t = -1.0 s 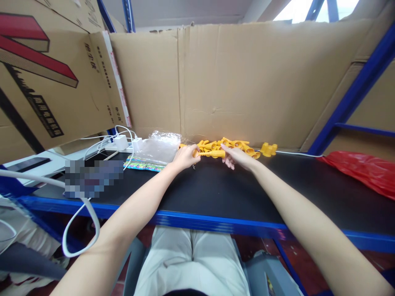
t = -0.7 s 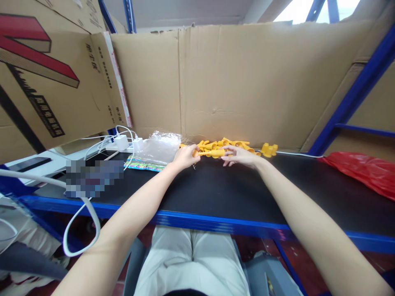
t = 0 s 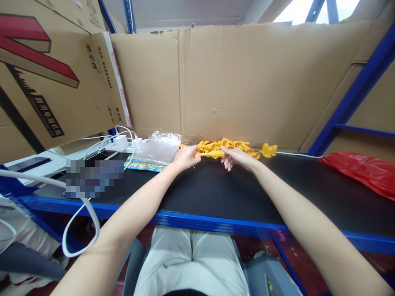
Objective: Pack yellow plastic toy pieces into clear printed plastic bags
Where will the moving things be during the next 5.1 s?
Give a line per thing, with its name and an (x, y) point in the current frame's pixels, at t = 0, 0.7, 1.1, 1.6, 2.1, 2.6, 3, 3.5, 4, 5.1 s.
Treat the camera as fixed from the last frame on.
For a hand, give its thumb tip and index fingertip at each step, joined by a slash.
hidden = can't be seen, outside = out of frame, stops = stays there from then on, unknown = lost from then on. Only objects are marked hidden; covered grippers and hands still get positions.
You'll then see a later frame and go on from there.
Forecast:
yellow corkscrew with sleeve: (211, 154) (210, 154) (211, 155) (211, 153) (231, 135) (212, 136) (206, 145) hidden hidden hidden
yellow bell-shaped sleeve: (267, 152) (267, 152) (267, 152) (267, 152) (267, 152) (267, 152) (267, 152) (267, 152) (268, 153) (236, 160)
left hand: (198, 158)/(199, 153) (198, 158)/(199, 153) (199, 158)/(200, 152) (202, 157)/(201, 148) (188, 161)/(194, 158) (191, 162)/(195, 160) stops
right hand: (222, 147)/(222, 161) (221, 153)/(220, 157) (221, 150)/(220, 158) (221, 148)/(220, 154) (241, 130)/(244, 134) (214, 142)/(215, 135) (214, 145)/(215, 140) (258, 136)/(260, 131) (270, 153)/(270, 151) (239, 157)/(242, 162)

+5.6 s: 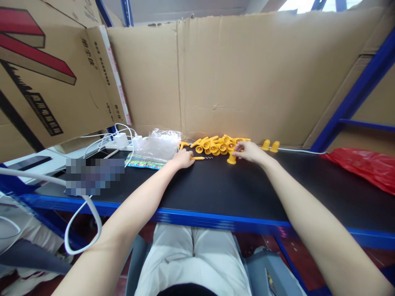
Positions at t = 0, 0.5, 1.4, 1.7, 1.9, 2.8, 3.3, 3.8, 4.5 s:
yellow bell-shaped sleeve: (232, 158) (224, 157) (216, 156) (218, 151) stops
left hand: (195, 160)/(192, 156) (196, 161)/(194, 158) (197, 162)/(198, 156) (197, 158)/(198, 152) (197, 158)/(198, 152) (199, 157)/(200, 152) stops
right hand: (233, 154)/(234, 152) (223, 161)/(228, 159) (219, 159)/(218, 154) (221, 154)/(221, 148) (221, 153)/(220, 148) (225, 145)/(226, 159) (224, 150)/(221, 156) (225, 143)/(226, 159) (222, 148)/(222, 155)

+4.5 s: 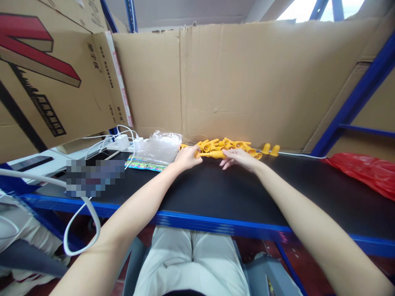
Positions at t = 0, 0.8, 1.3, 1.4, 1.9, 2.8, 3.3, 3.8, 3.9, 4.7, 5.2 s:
yellow T-handle corkscrew: (202, 155) (203, 155) (203, 155) (204, 153) (218, 151) (213, 140) hidden hidden hidden hidden hidden
yellow bell-shaped sleeve: (217, 155) (217, 154) (217, 154) (218, 150) (234, 145) (221, 143) hidden hidden hidden hidden hidden
yellow T-handle corkscrew: (184, 147) (184, 147) (184, 147) (184, 147) (184, 147) (184, 147) (184, 148) (184, 148) (182, 146) (182, 144) (200, 163)
left hand: (200, 159)/(200, 152) (199, 159)/(199, 151) (201, 159)/(201, 151) (203, 158)/(203, 148) (188, 160)/(185, 157) (190, 159)/(187, 159) (187, 159)/(190, 159) (183, 150)/(185, 150) (183, 147)/(185, 147) (183, 143)/(185, 143) (200, 166)/(203, 167)
right hand: (222, 152)/(222, 158) (221, 156)/(219, 150) (222, 152)/(221, 154) (224, 148)/(223, 150) (238, 136)/(240, 143) (217, 146)/(217, 141) (223, 149)/(222, 139) (231, 149)/(228, 144) (226, 150)/(223, 143) (202, 148)/(206, 146) (199, 146)/(205, 145)

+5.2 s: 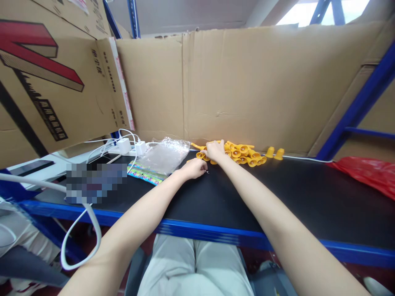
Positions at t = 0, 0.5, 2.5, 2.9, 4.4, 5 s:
yellow T-handle corkscrew: (203, 168) (203, 168) (204, 167) (205, 167) (204, 160) (206, 160)
yellow bell-shaped sleeve: (270, 152) (270, 152) (273, 159) (275, 164) (234, 156) (230, 159)
left hand: (203, 170)/(206, 171) (202, 171)/(208, 170) (200, 167)/(200, 164) (200, 168)/(200, 166) (199, 165)/(199, 157) (200, 165)/(201, 158)
right hand: (202, 149)/(208, 149) (200, 151)/(205, 149) (273, 155)/(275, 150) (271, 158)/(279, 159) (236, 158)/(232, 153) (232, 162)/(228, 156)

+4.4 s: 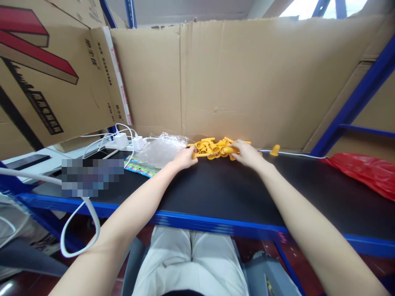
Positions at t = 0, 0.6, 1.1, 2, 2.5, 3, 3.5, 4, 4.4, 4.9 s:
yellow bell-shaped sleeve: (230, 150) (226, 154) (216, 154) stops
right hand: (232, 154)/(228, 148) (228, 157)/(225, 152) (219, 158)/(213, 152) (220, 154)/(218, 151) (226, 144)/(225, 162) (221, 153)/(223, 159) (220, 156)/(219, 153) (221, 156)/(220, 154) (222, 147)/(223, 162) (221, 156)/(219, 153)

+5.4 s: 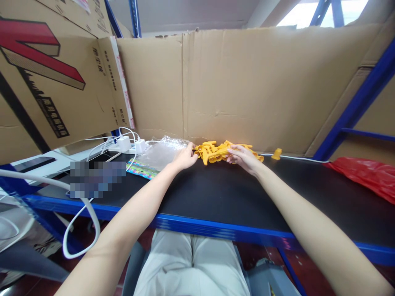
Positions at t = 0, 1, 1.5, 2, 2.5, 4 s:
yellow T-handle corkscrew: (208, 155) (216, 138) (215, 144) hidden hidden hidden
left hand: (196, 156)/(196, 150) (185, 163)/(185, 158) (186, 162)/(183, 160) (185, 162)/(184, 161) (184, 162)/(188, 162) (198, 165)/(196, 158)
right hand: (228, 150)/(230, 149) (224, 145)/(220, 142) (222, 151)/(218, 143) (248, 149)/(246, 145) (243, 153)/(240, 150) (242, 154)/(239, 152)

